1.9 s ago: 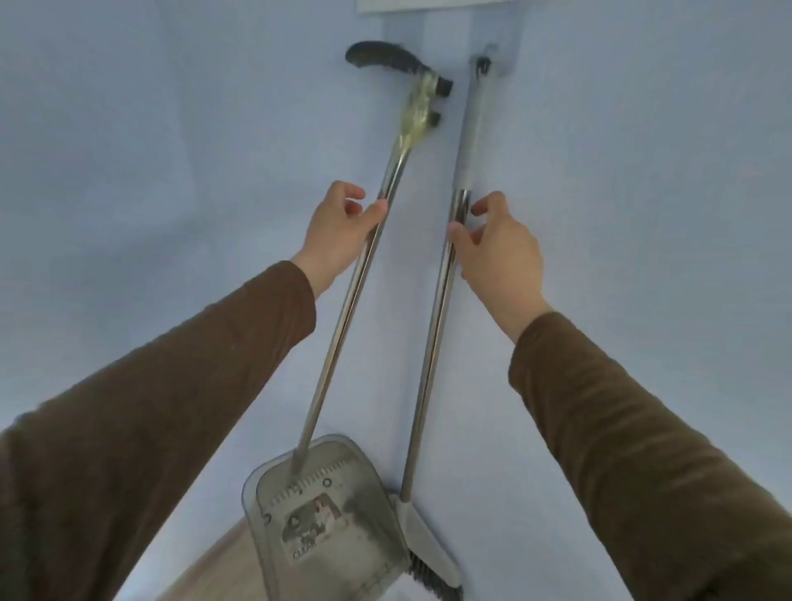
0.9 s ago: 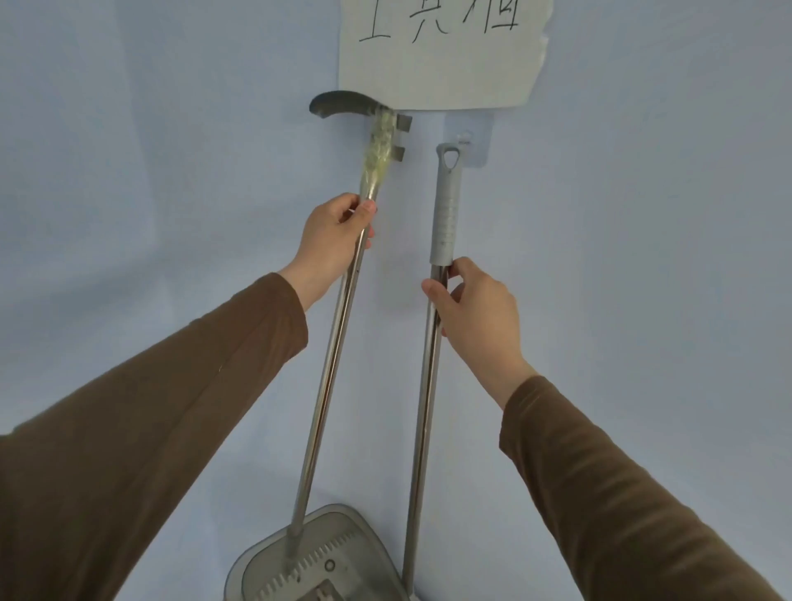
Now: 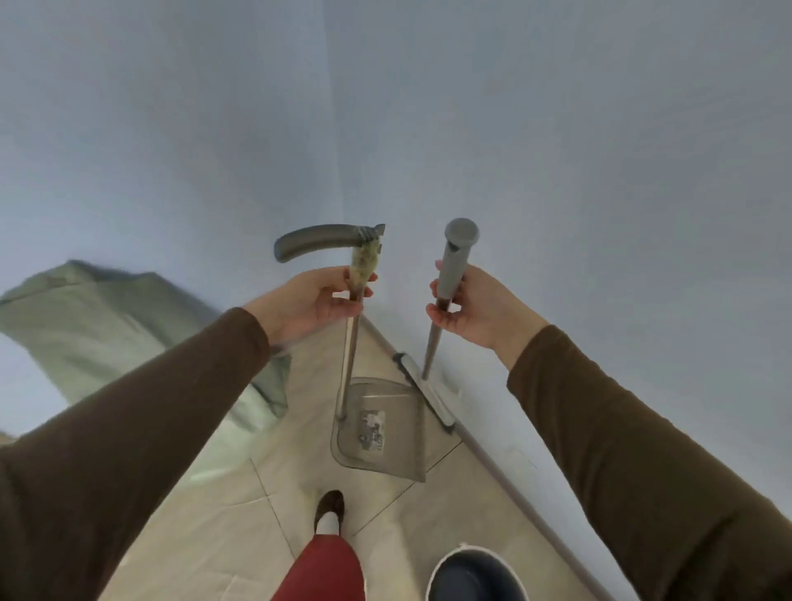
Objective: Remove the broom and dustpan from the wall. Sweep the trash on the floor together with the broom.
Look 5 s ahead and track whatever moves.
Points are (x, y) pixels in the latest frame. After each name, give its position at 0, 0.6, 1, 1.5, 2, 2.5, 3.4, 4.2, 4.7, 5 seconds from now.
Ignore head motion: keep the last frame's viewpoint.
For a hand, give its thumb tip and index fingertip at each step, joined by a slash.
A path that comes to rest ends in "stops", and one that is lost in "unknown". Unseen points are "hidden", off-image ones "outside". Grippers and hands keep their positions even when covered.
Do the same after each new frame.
gray broom with metal handle: (433, 343) (364, 466) (302, 600) outside outside outside hidden hidden hidden hidden
long-handled translucent gray dustpan: (361, 419) (287, 563) outside outside outside outside hidden hidden hidden hidden
left hand: (352, 287)/(368, 287) (204, 459)/(228, 469) outside outside unknown
right hand: (440, 274)/(433, 278) (364, 491)/(364, 490) outside outside outside unknown

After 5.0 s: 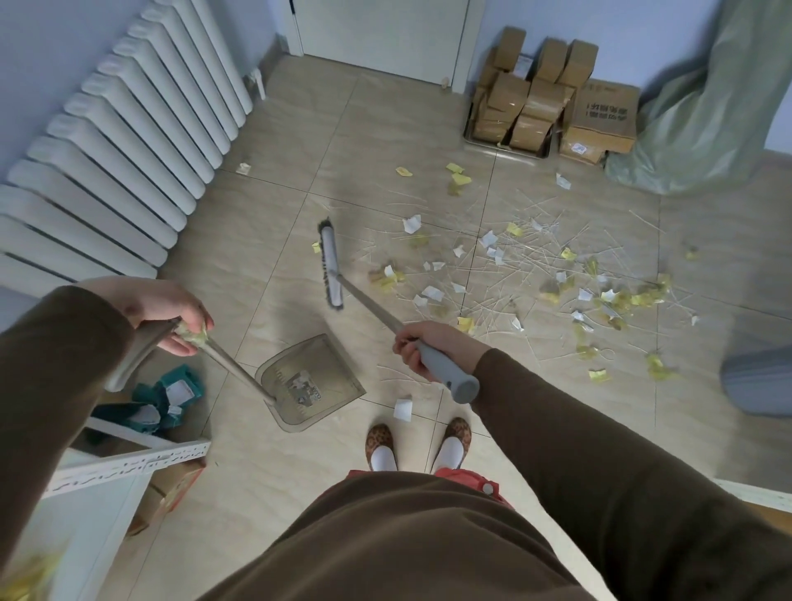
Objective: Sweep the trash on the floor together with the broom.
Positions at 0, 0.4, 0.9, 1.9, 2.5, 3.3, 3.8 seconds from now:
gray broom with metal handle: (369, 304) (340, 311) (452, 322) (311, 220) (437, 189) (385, 89) (481, 129)
long-handled translucent gray dustpan: (292, 387) (283, 390) (309, 360) (333, 345) stops
pile of paper scraps and thin sticks: (514, 275) (514, 275) (517, 264) (508, 216) (529, 174) (542, 124) (539, 134)
left hand: (187, 335)/(205, 335) (180, 350)/(197, 349) (222, 330)/(228, 326) (310, 275)/(296, 269) (381, 229)/(378, 231) (382, 196)/(382, 193) (427, 158)/(425, 162)
right hand: (398, 341)/(402, 342) (365, 328)/(359, 329) (477, 343)/(475, 348) (332, 241)/(333, 242) (469, 201)/(466, 208) (397, 100)/(397, 102) (501, 148)/(497, 151)

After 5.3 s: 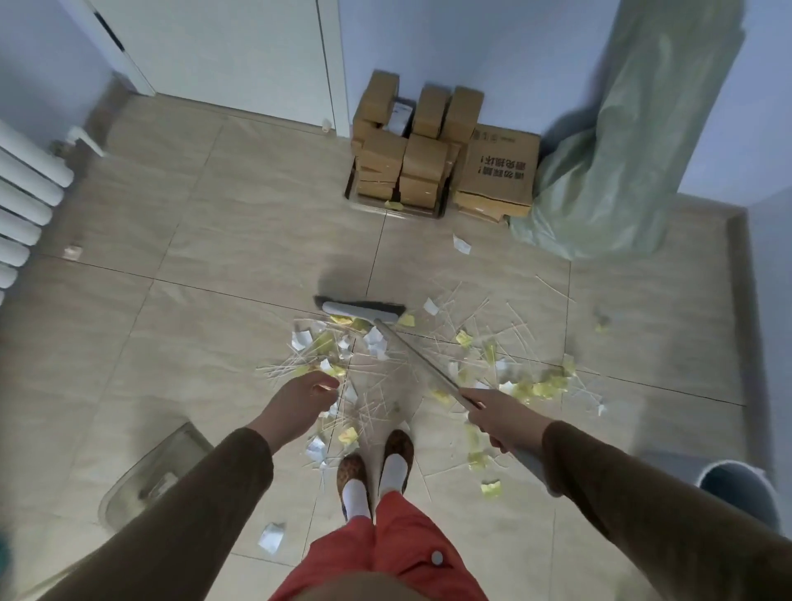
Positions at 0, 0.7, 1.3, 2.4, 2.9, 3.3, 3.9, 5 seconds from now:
gray broom with metal handle: (423, 361) (548, 291) (525, 416) (773, 408) (662, 493) (765, 563) (731, 549) (726, 485)
pile of paper scraps and thin sticks: (402, 366) (436, 381) (488, 407) (573, 430) (581, 466) (562, 517) (542, 490) (486, 475)
left hand: (335, 394)/(340, 389) (386, 415)/(390, 410) (470, 461)/(473, 455) (635, 498)/(634, 491) (626, 531)/(624, 522) (603, 594)/(600, 583) outside/(593, 600) outside
right hand: (479, 411)/(458, 390) (570, 340)/(560, 333) (578, 487)/(552, 454) (763, 451)/(748, 451) (707, 567)/(670, 530) outside outside/(710, 568) (702, 520)/(700, 494)

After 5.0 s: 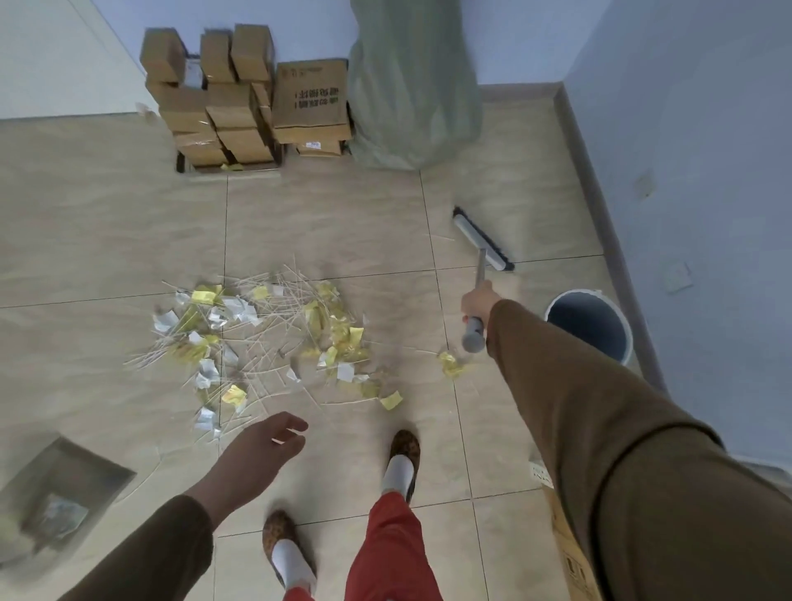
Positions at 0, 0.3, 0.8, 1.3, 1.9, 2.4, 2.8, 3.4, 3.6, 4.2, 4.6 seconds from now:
gray broom with metal handle: (481, 270) (387, 332) (480, 446) (293, 516) (292, 579) outside outside outside outside outside outside
pile of paper scraps and thin sticks: (260, 335) (260, 337) (248, 347) (232, 354) (217, 357) (201, 365) (192, 366) (215, 362) (222, 353) (185, 347) (198, 338)
left hand: (299, 440)/(308, 433) (288, 445)/(295, 437) (238, 506)/(247, 498) (168, 566)/(181, 552) (127, 581)/(141, 564) outside/(101, 586) (66, 596)/(73, 588) outside outside outside outside
right hand: (466, 307)/(473, 291) (405, 392)/(401, 367) (477, 522)/(480, 491) (279, 584)/(290, 553) outside outside outside outside (181, 590)/outside outside outside

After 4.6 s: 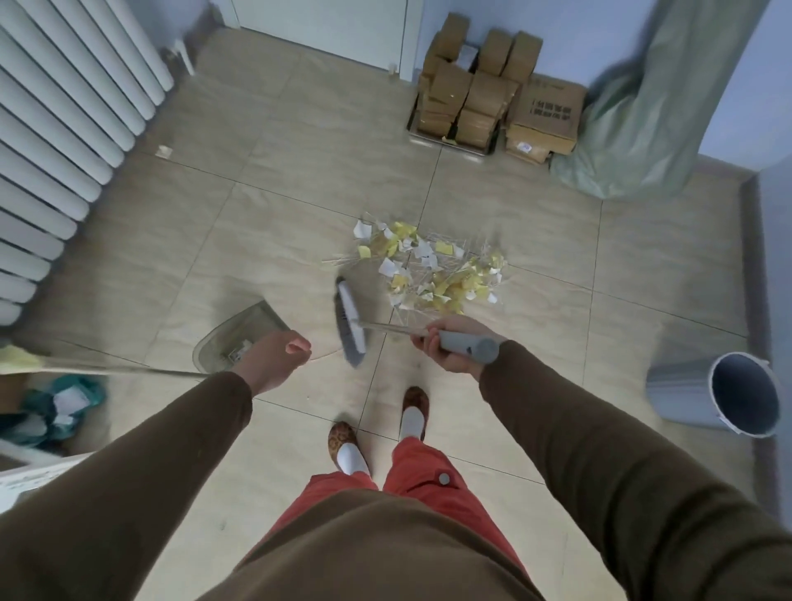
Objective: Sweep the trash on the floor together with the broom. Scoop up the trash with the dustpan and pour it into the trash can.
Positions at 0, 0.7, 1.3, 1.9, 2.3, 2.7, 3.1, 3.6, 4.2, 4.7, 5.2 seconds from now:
gray broom with metal handle: (390, 328) (346, 322) (313, 322) (425, 268) (459, 202) (410, 178) (480, 194) (558, 234) (545, 281) (527, 300) (564, 268)
long-handled translucent gray dustpan: (235, 347) (235, 347) (169, 381) (243, 339) (335, 282) (370, 240) (374, 261) (390, 293) (457, 264) (480, 273) (467, 267)
pile of paper scraps and thin sticks: (429, 266) (422, 262) (422, 262) (422, 262) (422, 262) (422, 262) (449, 259) (463, 272) (465, 267) (451, 259) (451, 255)
left hand: (302, 355)/(308, 350) (163, 313)/(155, 295) (35, 379)/(12, 379) (192, 261)/(182, 269) (277, 234)/(269, 238) (311, 212)/(307, 215) (322, 220)/(315, 225) (360, 232)/(349, 231) (441, 190)/(425, 194) (474, 226)/(466, 225) (427, 240)/(426, 239)
right hand: (425, 333)/(419, 335) (402, 333)/(395, 336) (370, 326)/(365, 332) (469, 291)/(465, 297) (486, 252)/(475, 240) (444, 204)/(441, 205) (545, 188)/(522, 194) (663, 275)/(626, 258) (543, 318)/(542, 307) (531, 339)/(529, 323) (583, 315)/(579, 298)

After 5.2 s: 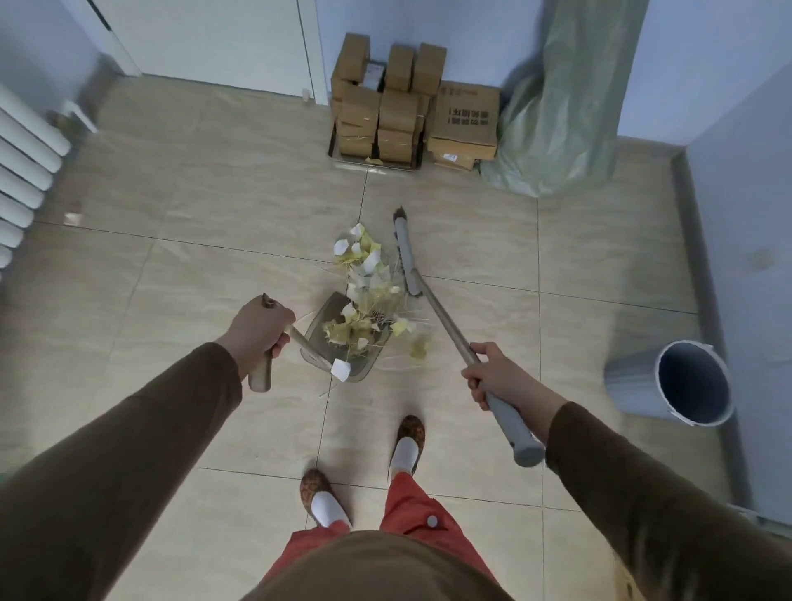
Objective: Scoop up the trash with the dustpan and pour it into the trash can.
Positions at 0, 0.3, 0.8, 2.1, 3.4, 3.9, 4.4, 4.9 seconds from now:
gray broom with metal handle: (445, 321) (428, 235) (422, 316) (518, 459) (624, 513) (627, 514) (648, 526) (696, 473)
long-handled translucent gray dustpan: (338, 341) (354, 315) (358, 320) (386, 387) outside outside outside (729, 305)
pile of paper scraps and thin sticks: (365, 297) (365, 287) (356, 316) (414, 312) outside (769, 440) stops
left hand: (286, 321)/(285, 320) (288, 310)/(291, 305) (304, 293)/(294, 304) (311, 411)/(328, 392) (780, 465)/outside (733, 474)/(758, 468) (729, 452)/(758, 454) (643, 297)/(660, 289)
right hand: (468, 373)/(468, 350) (447, 266)/(440, 256) (467, 355)/(449, 339) (534, 479)/(535, 478) (609, 542)/(604, 538) (619, 550)/(615, 546) (647, 559)/(633, 550) (696, 506)/(696, 509)

